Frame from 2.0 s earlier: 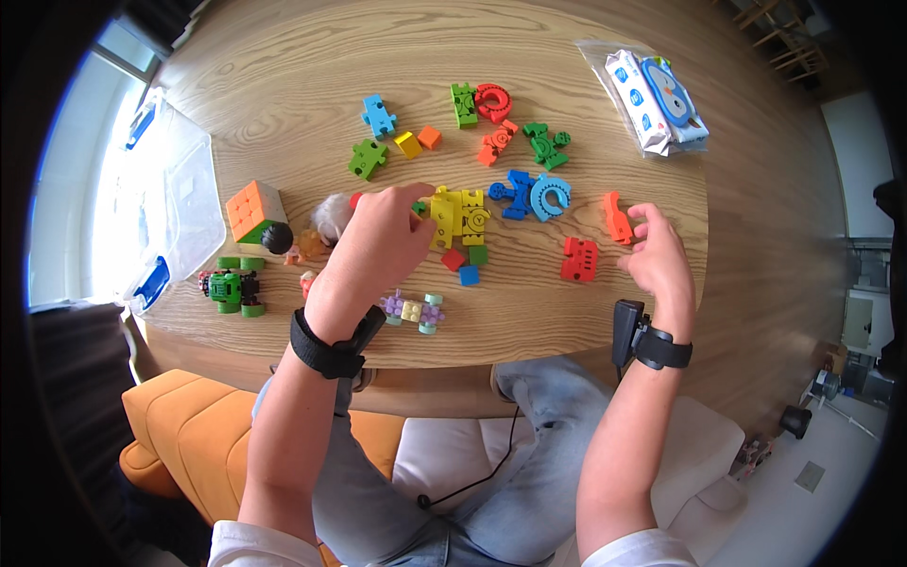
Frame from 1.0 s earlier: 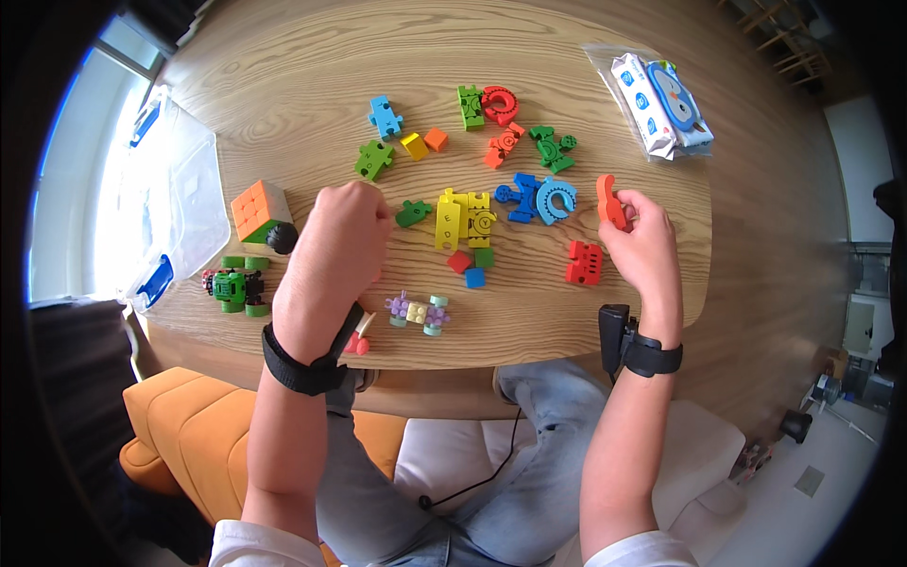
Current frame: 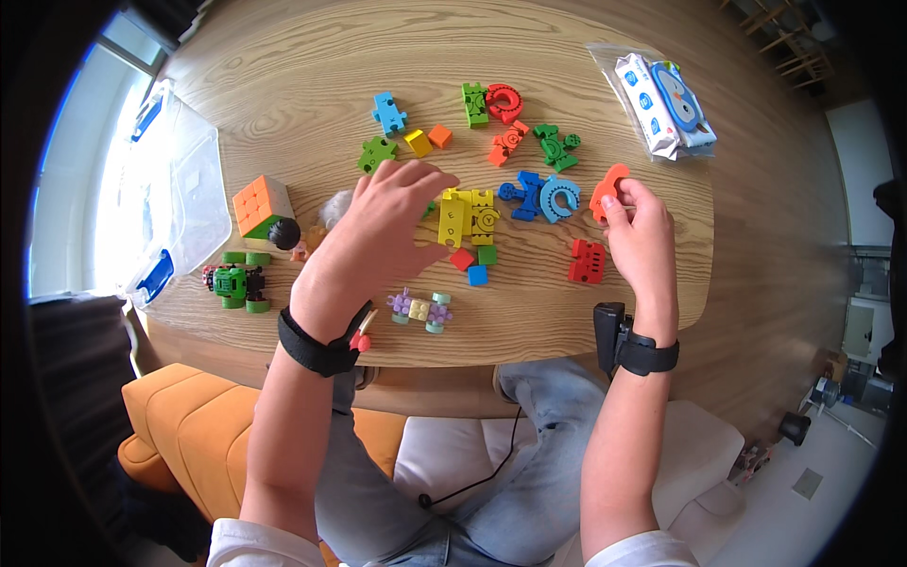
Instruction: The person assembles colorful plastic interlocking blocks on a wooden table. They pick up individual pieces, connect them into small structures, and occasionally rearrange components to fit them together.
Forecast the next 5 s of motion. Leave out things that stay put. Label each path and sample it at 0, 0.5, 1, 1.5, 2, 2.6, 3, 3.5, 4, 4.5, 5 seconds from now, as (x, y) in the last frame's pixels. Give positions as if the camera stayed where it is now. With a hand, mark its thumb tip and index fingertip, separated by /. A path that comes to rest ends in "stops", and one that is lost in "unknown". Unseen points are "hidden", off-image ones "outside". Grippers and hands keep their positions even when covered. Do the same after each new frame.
light green square puzzle block: (377, 153) (377, 153) (377, 153) (377, 153) (377, 153) (377, 153) (377, 153) (377, 153) (376, 153) (432, 144) (523, 179)
left hand: (439, 238)/(448, 184) (434, 234)/(443, 182) (442, 235)/(447, 178) (450, 240)/(456, 181) (450, 242)/(458, 171) (449, 247)/(458, 171) (425, 241)/(432, 156) (388, 205)/(373, 161) (395, 217)/(383, 170) (421, 217)/(433, 168) (457, 228)/(473, 207)
right hand: (606, 195)/(611, 186) (606, 199)/(611, 188) (606, 207)/(609, 194) (604, 202)/(604, 189) (603, 201)/(601, 191) (607, 200)/(608, 190) (603, 198)/(604, 186) (610, 198)/(608, 186) (611, 200)/(606, 186) (566, 172)/(559, 163) (533, 192)/(534, 146)

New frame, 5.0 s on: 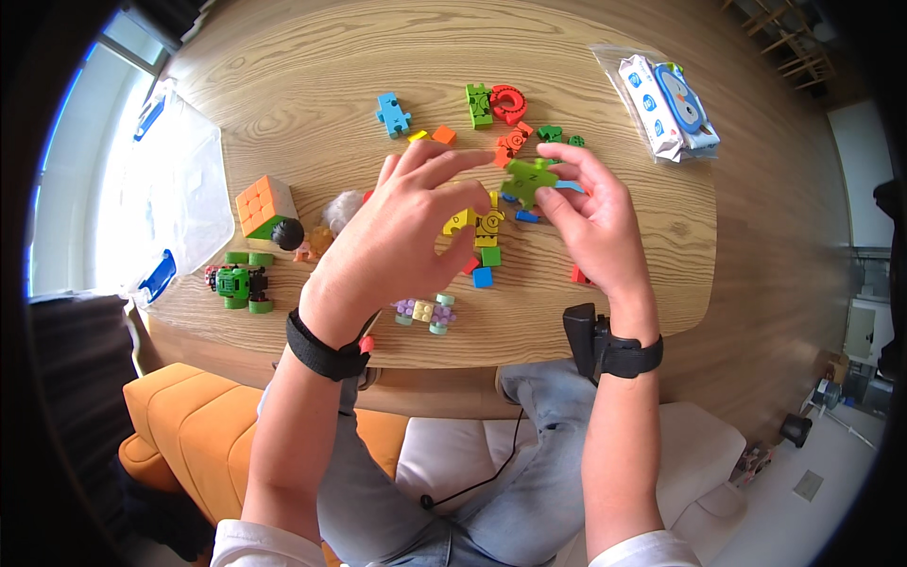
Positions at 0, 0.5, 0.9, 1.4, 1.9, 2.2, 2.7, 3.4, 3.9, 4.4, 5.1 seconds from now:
light green square puzzle block: (527, 180) (564, 193) (542, 227) (534, 246) (532, 251) stops
long yellow puzzle block: (456, 220) (456, 220) (456, 220) (457, 209) (447, 187) (434, 178) (465, 194) (511, 165) stops
left hand: (461, 229)/(477, 209) (444, 239)/(457, 167) (451, 241)/(463, 166) (446, 235)/(467, 166) (435, 214)/(443, 149) (426, 206)/(430, 146) (429, 213)/(470, 156) (414, 225)/(419, 180) (408, 218)/(416, 193) (420, 213)/(434, 187) (416, 216)/(426, 192)
right hand: (537, 193)/(537, 147) (554, 213)/(553, 172) (541, 255)/(545, 211) (534, 272)/(537, 228) (533, 276)/(534, 229) (535, 272)/(539, 229) (505, 203)/(501, 163) (527, 180)/(539, 146) (528, 181)/(535, 153) stops

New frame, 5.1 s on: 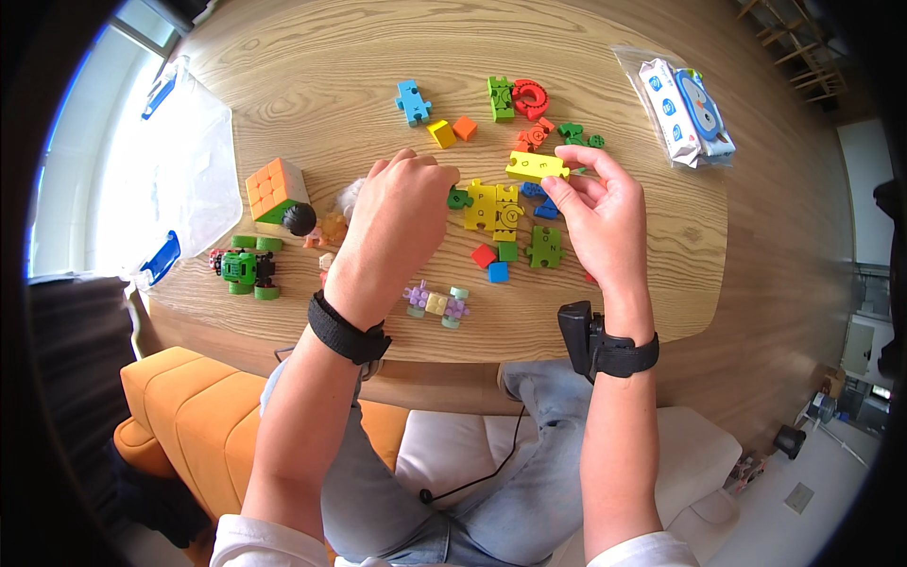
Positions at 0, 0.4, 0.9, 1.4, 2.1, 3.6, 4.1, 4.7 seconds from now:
long yellow puzzle block: (537, 166) (536, 166) (534, 167) (523, 172) (479, 190) (460, 171) (449, 174) (455, 190)
left hand: (433, 207)/(444, 183) (437, 207)/(448, 182) (439, 208)/(449, 186) (443, 213)/(449, 191) (452, 210)/(462, 168) (429, 224)/(435, 225) (436, 233)/(442, 234) (412, 231)/(417, 235)
right hand: (545, 179)/(553, 152) (544, 179)/(552, 152) (542, 180)/(550, 153) (533, 185)/(541, 158) (495, 200)/(496, 171) (468, 187)/(460, 156) (462, 191)/(454, 186) (549, 165)/(535, 148)

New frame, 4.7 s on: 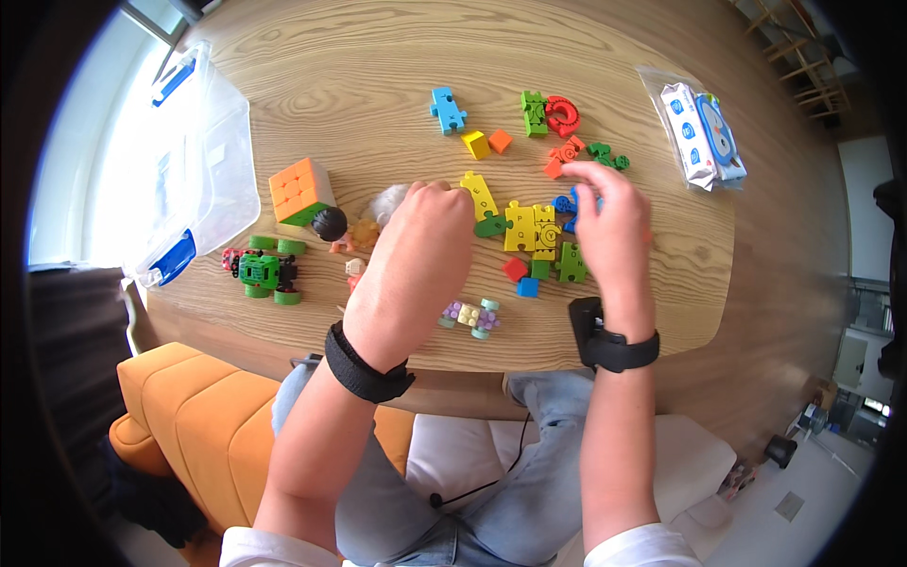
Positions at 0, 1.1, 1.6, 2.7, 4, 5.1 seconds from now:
light blue C-shaped block: hidden (606, 216) (609, 204) (527, 181) (666, 220) (541, 193)
left hand: (445, 242)/(450, 246) (469, 237)/(490, 181) (476, 235)/(500, 163) (482, 220)/(503, 169) (487, 250)/(525, 235) (510, 197)/(514, 170)
right hand: (579, 182)/(566, 165) (598, 238)/(605, 189) (592, 218)/(613, 172) (537, 183)/(533, 153) (681, 219)/(677, 203) (586, 193)/(581, 176)

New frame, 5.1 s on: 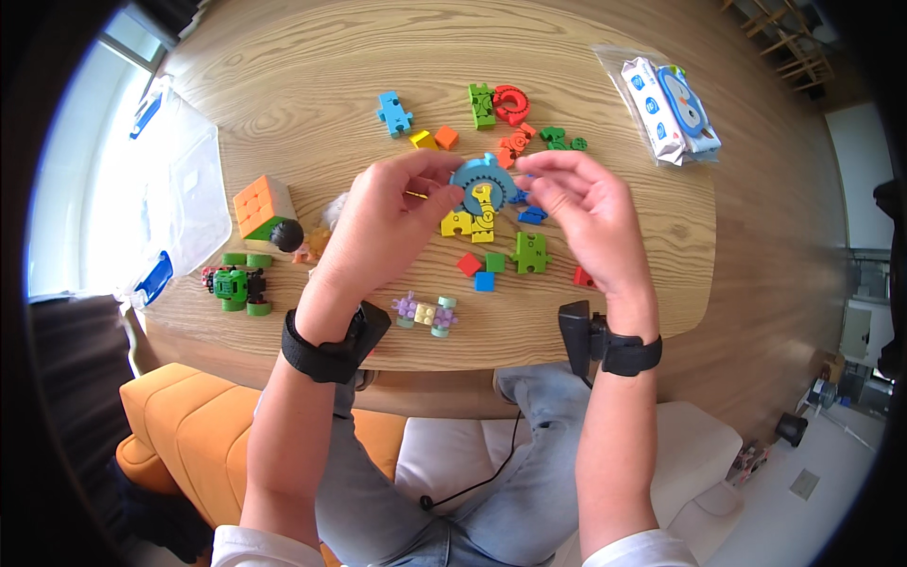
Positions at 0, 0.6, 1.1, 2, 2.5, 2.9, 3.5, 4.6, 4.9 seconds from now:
light blue C-shaped block: (483, 184) (435, 164) (440, 158) (460, 165) (465, 155) (463, 156) (520, 168) (534, 186) (533, 186)
dark blue figure block: (530, 210) (530, 198) (539, 187) (470, 187) (468, 181) (468, 181) (518, 192) (534, 206) (533, 206)
left hand: (455, 192)/(460, 164) (406, 165)/(411, 146) (416, 166)/(414, 154) (437, 172)/(438, 161) (444, 156)/(439, 143) (449, 170)/(440, 142) (443, 167)/(443, 135) (375, 163)/(387, 135) (371, 161)/(383, 138)
right hand: (535, 180)/(529, 162) (530, 221)/(536, 172) (523, 210)/(551, 160) (455, 205)/(486, 162) (495, 157)/(499, 146) (498, 156)/(497, 146) (528, 180)/(541, 140) (551, 190)/(556, 177) (551, 192)/(556, 177)

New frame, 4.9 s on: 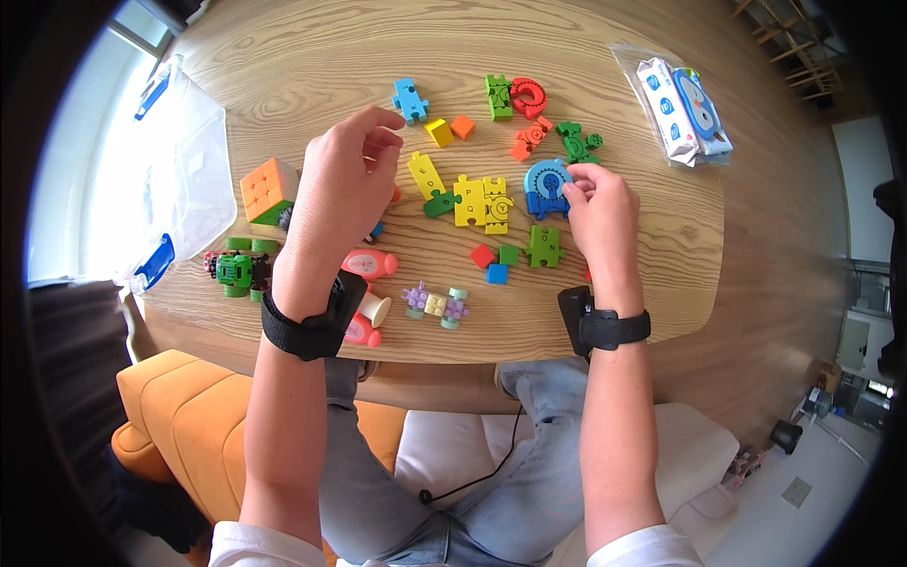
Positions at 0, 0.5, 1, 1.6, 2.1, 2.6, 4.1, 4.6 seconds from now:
light green square puzzle block: (544, 245) (544, 245) (544, 245) (544, 245) (544, 245) (550, 247) (528, 288) (528, 288)
orange figure block: (531, 137) (531, 137) (531, 137) (536, 141) (539, 138) (579, 179) (553, 237) (551, 222)
left hand: (386, 147)/(399, 124) (382, 149)/(395, 130) (425, 183)/(438, 161) (428, 182)/(441, 166) (438, 187)/(453, 172) (510, 272)/(534, 255) (524, 248)/(518, 227) (524, 236)/(516, 225)
right hand: (565, 187)/(570, 173) (590, 175)/(593, 163) (555, 154)/(548, 137) (522, 157)/(528, 123) (523, 155)/(532, 119) (554, 195)/(583, 151) (563, 243)/(569, 228) (572, 233)/(575, 213)

